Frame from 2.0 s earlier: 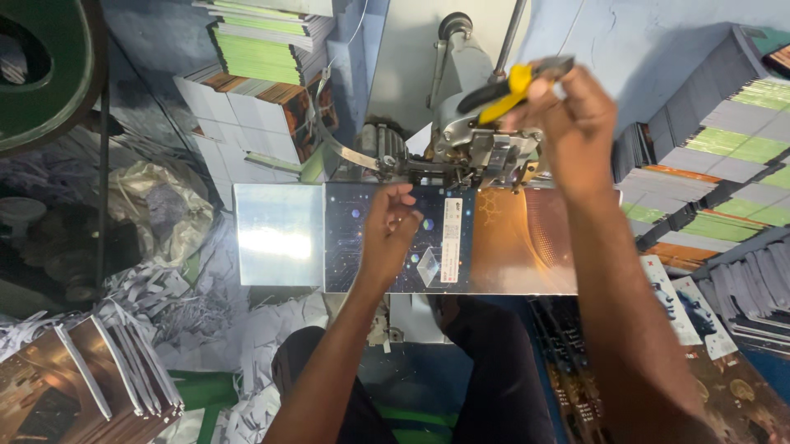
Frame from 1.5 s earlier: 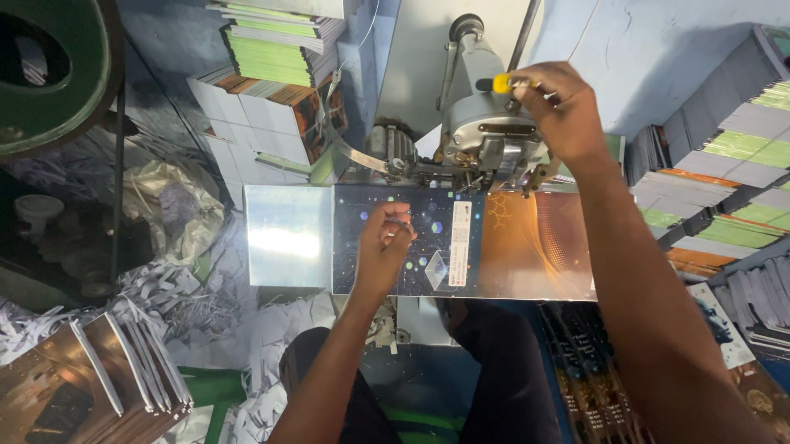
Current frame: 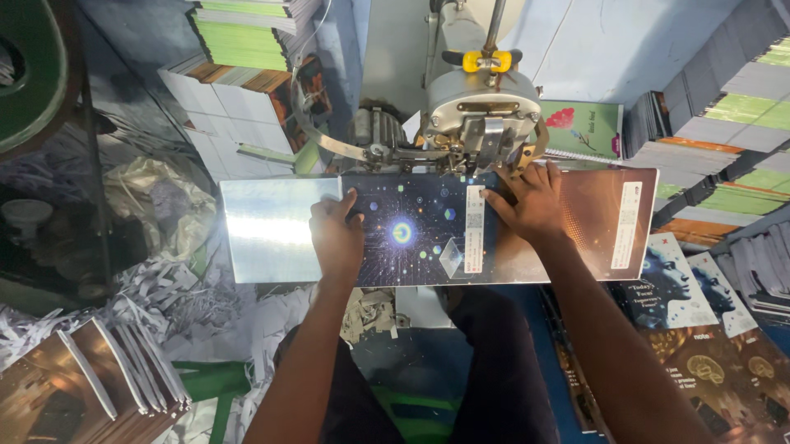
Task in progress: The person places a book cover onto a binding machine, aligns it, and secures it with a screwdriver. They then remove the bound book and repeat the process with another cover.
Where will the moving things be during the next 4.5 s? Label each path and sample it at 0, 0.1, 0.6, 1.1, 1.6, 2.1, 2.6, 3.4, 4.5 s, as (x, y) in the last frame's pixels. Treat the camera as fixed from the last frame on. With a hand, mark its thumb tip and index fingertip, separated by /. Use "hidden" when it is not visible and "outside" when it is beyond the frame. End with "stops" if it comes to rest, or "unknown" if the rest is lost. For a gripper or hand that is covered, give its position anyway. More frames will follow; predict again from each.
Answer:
long blue and brown notebook: (495, 228) (495, 229) (495, 230) (496, 229) (497, 229) (498, 228) (511, 228) (546, 227) (569, 228)
left hand: (360, 220)/(351, 193) (360, 221)/(352, 194) (360, 223)/(351, 197) (361, 223)/(352, 195) (360, 223)/(352, 195) (361, 223)/(353, 194) (373, 222)/(369, 195) (408, 223)/(406, 195) (430, 223)/(425, 193)
right hand: (485, 198)/(497, 166) (486, 199)/(498, 167) (486, 200)/(497, 170) (500, 203)/(509, 177) (501, 200)/(508, 172) (501, 201)/(510, 172) (483, 204)/(491, 175) (515, 203)/(526, 176) (482, 211)/(491, 173)

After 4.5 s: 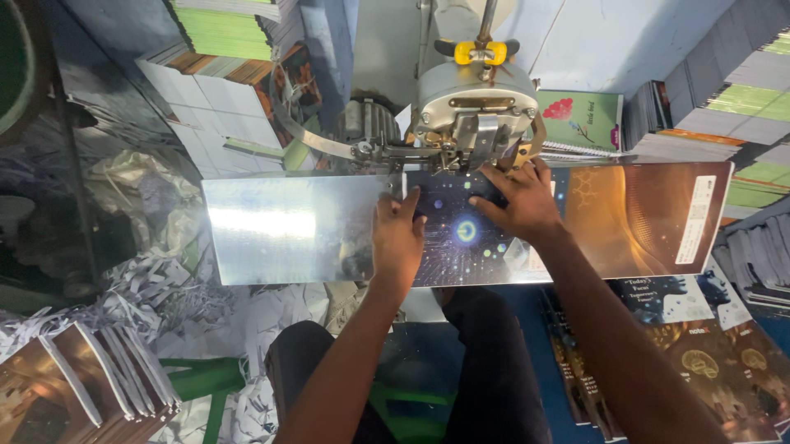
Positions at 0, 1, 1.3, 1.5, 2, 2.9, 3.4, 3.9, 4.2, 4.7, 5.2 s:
long blue and brown notebook: (564, 223) (592, 219) (593, 219) (591, 221) (595, 224) (741, 297) outside (727, 334) (693, 330) stops
left hand: (422, 220)/(416, 188) (443, 222)/(441, 188) (444, 222)/(439, 188) (445, 223)/(440, 189) (446, 221)/(442, 185) (444, 224)/(436, 185) (445, 225)/(434, 187) (447, 225)/(440, 185) (444, 230)/(429, 190) (424, 231)/(413, 226) (352, 253)/(340, 233)
right hand: (475, 206)/(484, 167) (501, 205)/(507, 167) (506, 207)/(510, 171) (532, 199)/(523, 159) (598, 200)/(579, 161) (773, 304)/(786, 286) outside (695, 294)/(710, 264) (685, 234)/(711, 207) (537, 213)/(550, 180) (404, 237)/(402, 194)

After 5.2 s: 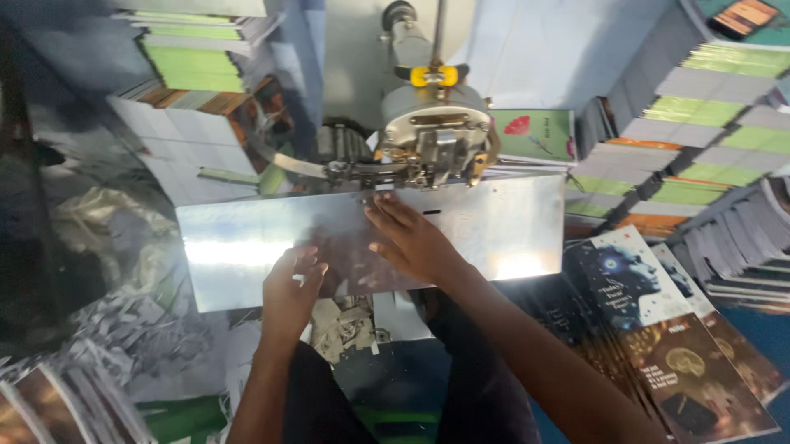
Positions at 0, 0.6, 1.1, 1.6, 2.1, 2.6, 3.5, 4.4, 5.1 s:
long blue and brown notebook: (17, 422) (17, 422) (17, 422) outside outside outside outside outside (7, 433)
left hand: (325, 268)/(314, 250) (174, 372)/(151, 348) outside outside outside outside/(107, 429) (78, 398)/(58, 388) (66, 406)/(57, 399) outside
right hand: (374, 248)/(370, 208) (334, 249)/(338, 204) (334, 246)/(339, 204) (333, 245)/(337, 204) (338, 243)/(337, 205) (218, 319)/(204, 307) (179, 381)/(169, 361) (184, 398)/(180, 391) (282, 332)/(272, 333)

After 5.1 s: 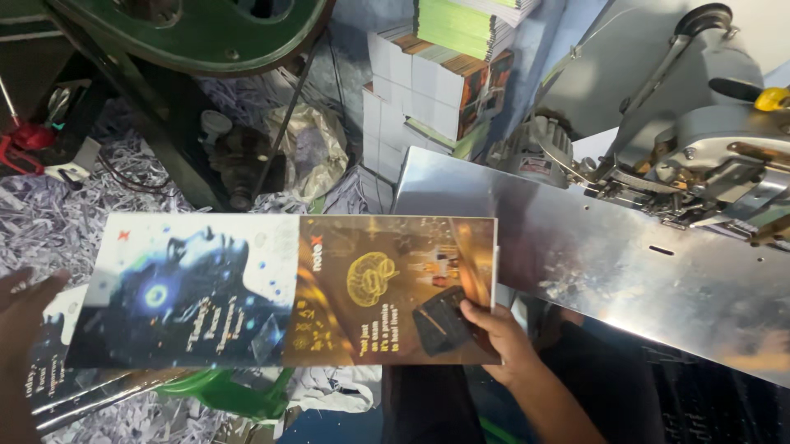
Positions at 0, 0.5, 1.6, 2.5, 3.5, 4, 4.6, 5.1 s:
long blue and brown notebook: (296, 290) (357, 243) (368, 272) (347, 145) (447, 212) (491, 225) (520, 230) (519, 234)
left hand: (63, 278)/(41, 269) (57, 235)/(110, 216) (153, 199)/(151, 185) (149, 13)/outside (318, 126)/(318, 115) (349, 143)/(347, 128) (372, 148)/(372, 131) (371, 150)/(371, 136)
right hand: (467, 305)/(453, 300) (536, 304)/(529, 296) (598, 318)/(582, 328) (523, 242)/(526, 253) (609, 244)/(614, 252) (651, 253)/(654, 261) (677, 260)/(709, 222) (679, 268)/(707, 225)

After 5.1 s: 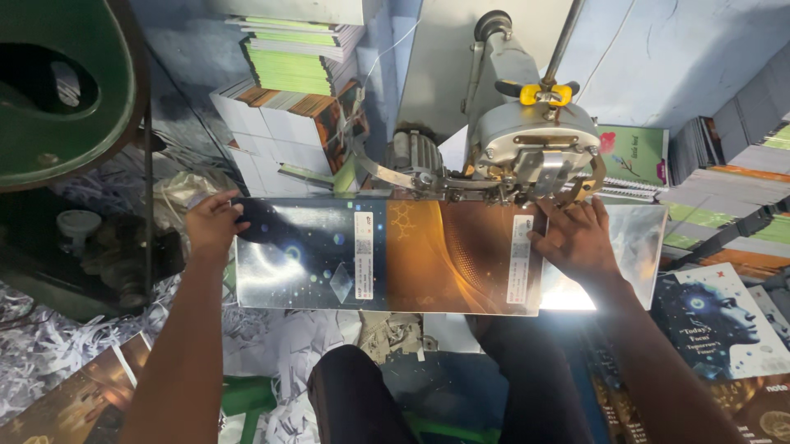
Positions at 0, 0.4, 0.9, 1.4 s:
long blue and brown notebook: (388, 255) (389, 256) (416, 259) (439, 259)
left hand: (241, 207)/(237, 193) (244, 208)/(240, 193) (269, 211)/(267, 197) (288, 210)/(287, 197)
right hand: (533, 239)/(542, 196) (535, 240)/(545, 199) (561, 243)/(575, 204) (581, 243)/(595, 201)

